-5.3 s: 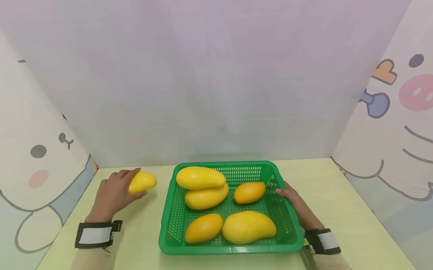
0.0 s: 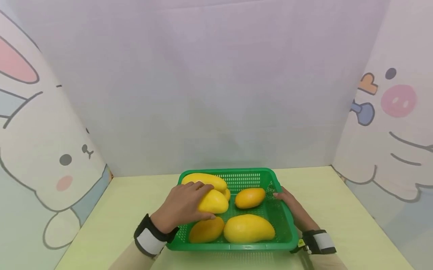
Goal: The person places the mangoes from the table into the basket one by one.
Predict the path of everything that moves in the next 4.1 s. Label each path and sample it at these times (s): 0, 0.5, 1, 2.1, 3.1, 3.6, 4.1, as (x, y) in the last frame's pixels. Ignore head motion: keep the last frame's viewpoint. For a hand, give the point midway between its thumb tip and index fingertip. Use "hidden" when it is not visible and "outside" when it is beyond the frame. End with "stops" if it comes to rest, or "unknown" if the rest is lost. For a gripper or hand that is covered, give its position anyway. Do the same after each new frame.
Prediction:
yellow mango: (206, 202) (208, 203) (207, 210) (207, 210) (207, 210) (206, 211) (207, 213)

